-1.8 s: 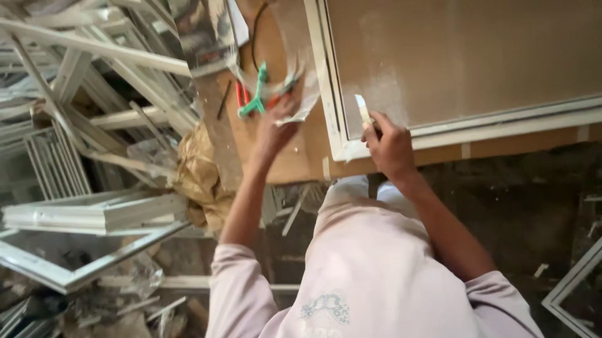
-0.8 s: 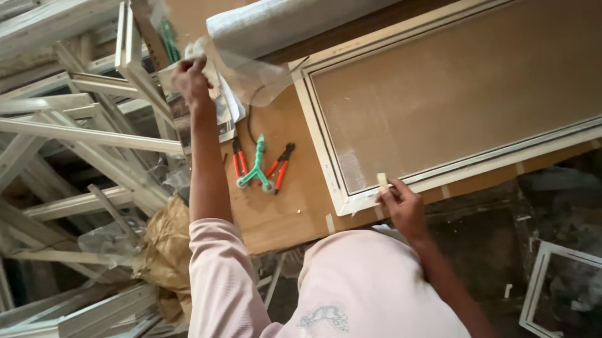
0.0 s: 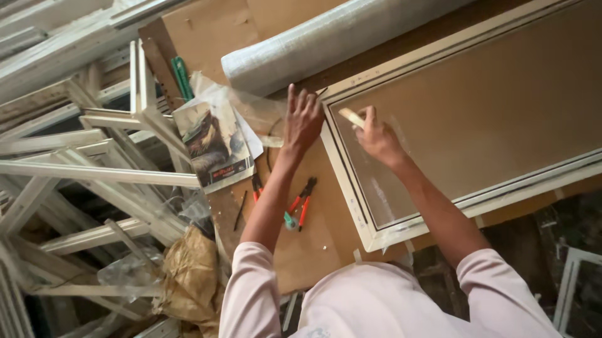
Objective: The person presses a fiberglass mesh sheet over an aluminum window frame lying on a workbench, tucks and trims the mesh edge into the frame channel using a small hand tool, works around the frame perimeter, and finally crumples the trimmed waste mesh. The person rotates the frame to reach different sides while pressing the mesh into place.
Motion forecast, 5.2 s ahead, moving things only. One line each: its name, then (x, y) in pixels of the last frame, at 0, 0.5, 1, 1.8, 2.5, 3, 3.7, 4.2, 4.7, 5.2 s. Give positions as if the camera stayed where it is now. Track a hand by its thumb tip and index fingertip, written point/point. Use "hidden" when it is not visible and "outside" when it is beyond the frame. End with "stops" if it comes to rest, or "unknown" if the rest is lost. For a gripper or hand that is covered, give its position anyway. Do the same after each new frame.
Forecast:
small knife with taped handle: (353, 117) (352, 109) (349, 110) (344, 108) (343, 106) (343, 106) stops
left hand: (316, 108)/(316, 105) (323, 110)/(321, 103) (327, 120)/(323, 116) (326, 118)/(324, 117) (323, 116)/(320, 116) stops
right hand: (356, 126)/(363, 113) (352, 107)/(354, 105) (353, 104)/(354, 102) (354, 96)/(357, 95) (347, 98)/(350, 96) (349, 100)/(354, 96) (349, 95)/(356, 95) (349, 101)/(353, 100) (349, 100)/(353, 100) (345, 98)/(352, 98)

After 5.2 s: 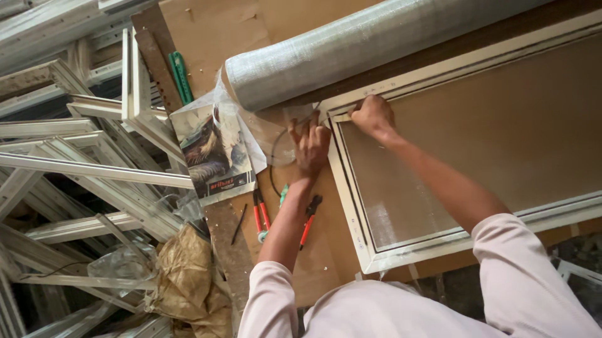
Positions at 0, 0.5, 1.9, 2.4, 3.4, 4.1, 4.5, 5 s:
small knife with taped handle: (343, 117) (341, 122) (340, 113) (343, 121) (457, 207) outside outside outside
left hand: (324, 129)/(322, 132) (322, 126)/(320, 129) (316, 121)/(316, 127) (321, 123)/(317, 120) (325, 103)/(322, 103) (353, 184)/(347, 178) (394, 260)/(380, 257) (367, 250)/(384, 240)
right hand: (351, 110)/(358, 110) (349, 118)/(349, 117) (344, 110)/(349, 110) (348, 127)/(355, 110) (457, 215)/(454, 220) outside outside outside

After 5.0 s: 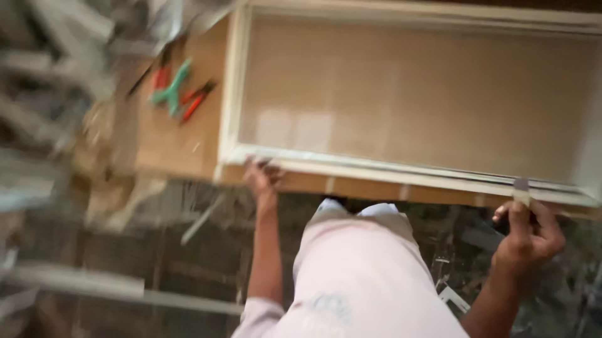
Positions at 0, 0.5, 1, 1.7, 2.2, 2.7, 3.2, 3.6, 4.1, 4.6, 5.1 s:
small knife with taped handle: (521, 196) outside (548, 96) (270, 128) (230, 145) (230, 144) (229, 145) (230, 145) (233, 146) stops
left hand: (247, 159)/(269, 162) (247, 163)/(256, 163) (218, 145)/(227, 151) (208, 150)/(216, 162) (223, 155)/(228, 164) stops
right hand: (518, 202)/(512, 201) outside (551, 101)/(543, 101) (278, 126)/(274, 126) (235, 143)/(232, 143) (237, 144)/(231, 139) (236, 144)/(235, 145) (239, 145)/(235, 146) (245, 147)/(239, 148) stops

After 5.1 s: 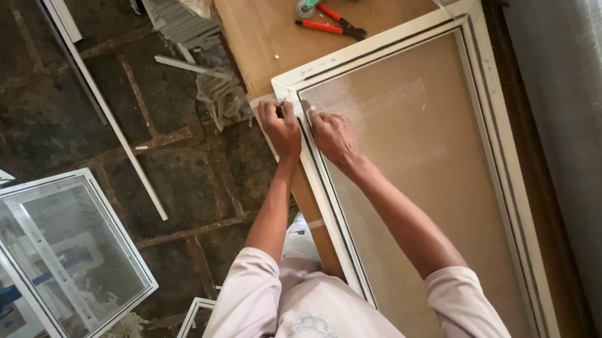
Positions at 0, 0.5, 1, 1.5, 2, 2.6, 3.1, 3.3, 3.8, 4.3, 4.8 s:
small knife with taped handle: (310, 111) (298, 73) (288, 4) (288, 4) (288, 4) (288, 4) (288, 4) (288, 4) (276, 11) (315, 107) (312, 105)
green Y-shaped spline roller: (309, 6) (309, 6) outside (354, 100) (328, 163) (313, 113) (333, 64) outside (320, 2) stops
long narrow mesh strip: (320, 183) (321, 169) (327, 176) (331, 174) (326, 180) (332, 203) (333, 198) (333, 190) (330, 185) (321, 179) (318, 173)
left hand: (287, 101)/(282, 111) (293, 99)/(287, 107) (295, 101)/(291, 107) (295, 100)/(290, 108) (297, 108)/(291, 115) (304, 118)/(295, 121) (302, 112)/(296, 115) (304, 108)/(296, 118) (298, 106)/(293, 111) (294, 101)/(288, 108) (292, 102)/(288, 110)
right hand: (316, 122)/(314, 110) (302, 75)/(301, 65) (318, 11)/outside (356, 102)/(362, 111) (331, 171)/(342, 176) (313, 118)/(327, 122) (331, 78)/(344, 73) (328, 20)/outside (282, 21)/(279, 14) (317, 110)/(312, 97) (315, 110)/(309, 97)

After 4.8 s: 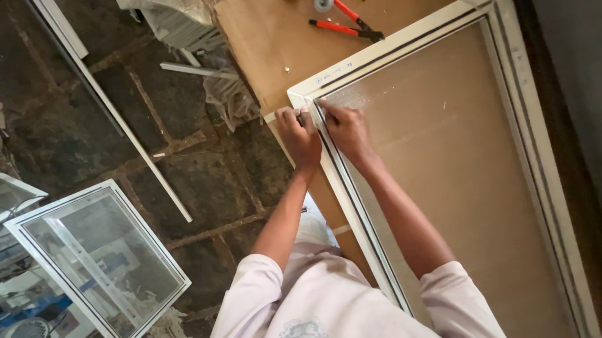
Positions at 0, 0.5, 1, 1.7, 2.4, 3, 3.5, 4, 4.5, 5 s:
small knife with taped handle: (325, 109) (325, 108) (326, 109) (327, 114) (336, 136) (351, 173) (368, 207) (378, 229) (383, 237) (391, 260)
long narrow mesh strip: (336, 174) (336, 173) (336, 174) (338, 174) (332, 162) (332, 159) (338, 174) (345, 189) (355, 199) (361, 216)
left hand: (304, 108)/(300, 116) (304, 108)/(300, 114) (303, 108)/(299, 113) (302, 104)/(298, 112) (298, 99)/(294, 107) (295, 96)/(291, 103) unknown
right hand: (328, 113)/(321, 100) (328, 112)/(323, 101) (328, 110)/(325, 100) (332, 118)/(327, 106) (343, 140)/(337, 129) (356, 174)/(351, 163) (372, 211)/(366, 200) (381, 232)/(377, 221) (385, 235)/(379, 223) (391, 258)/(387, 245)

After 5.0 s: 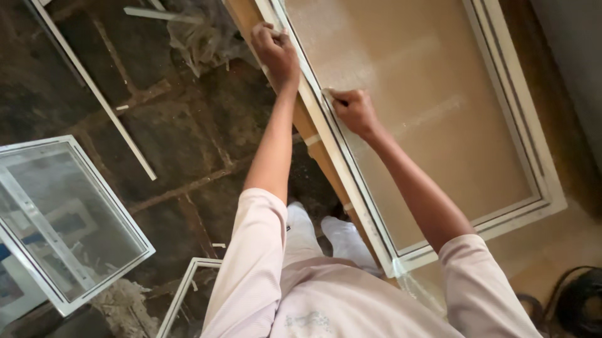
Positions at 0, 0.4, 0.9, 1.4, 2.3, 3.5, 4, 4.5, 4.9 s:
small knife with taped handle: (328, 95) (354, 138) (319, 197) (319, 202) (343, 134) (376, 199) (402, 247) (400, 256) (401, 258)
long narrow mesh strip: (299, 61) (303, 72) (274, 75) (269, 125) (312, 121) (326, 138) (333, 154) (332, 159) (353, 200)
left hand: (285, 19)/(275, 28) (282, 11)/(272, 20) (271, 63)/(260, 62) (277, 170)/(292, 182) (325, 128)/(323, 135) (313, 120)/(313, 125) (306, 116)/(293, 113) (301, 140)/(289, 118) (375, 212)/(360, 210)
right hand: (329, 94)/(324, 82) (351, 135)/(343, 124) (325, 204)/(319, 192) (330, 207)/(324, 191) (348, 133)/(348, 127) (381, 200)/(378, 195) (405, 252)/(402, 246) (406, 262)/(403, 256) (407, 265)/(404, 260)

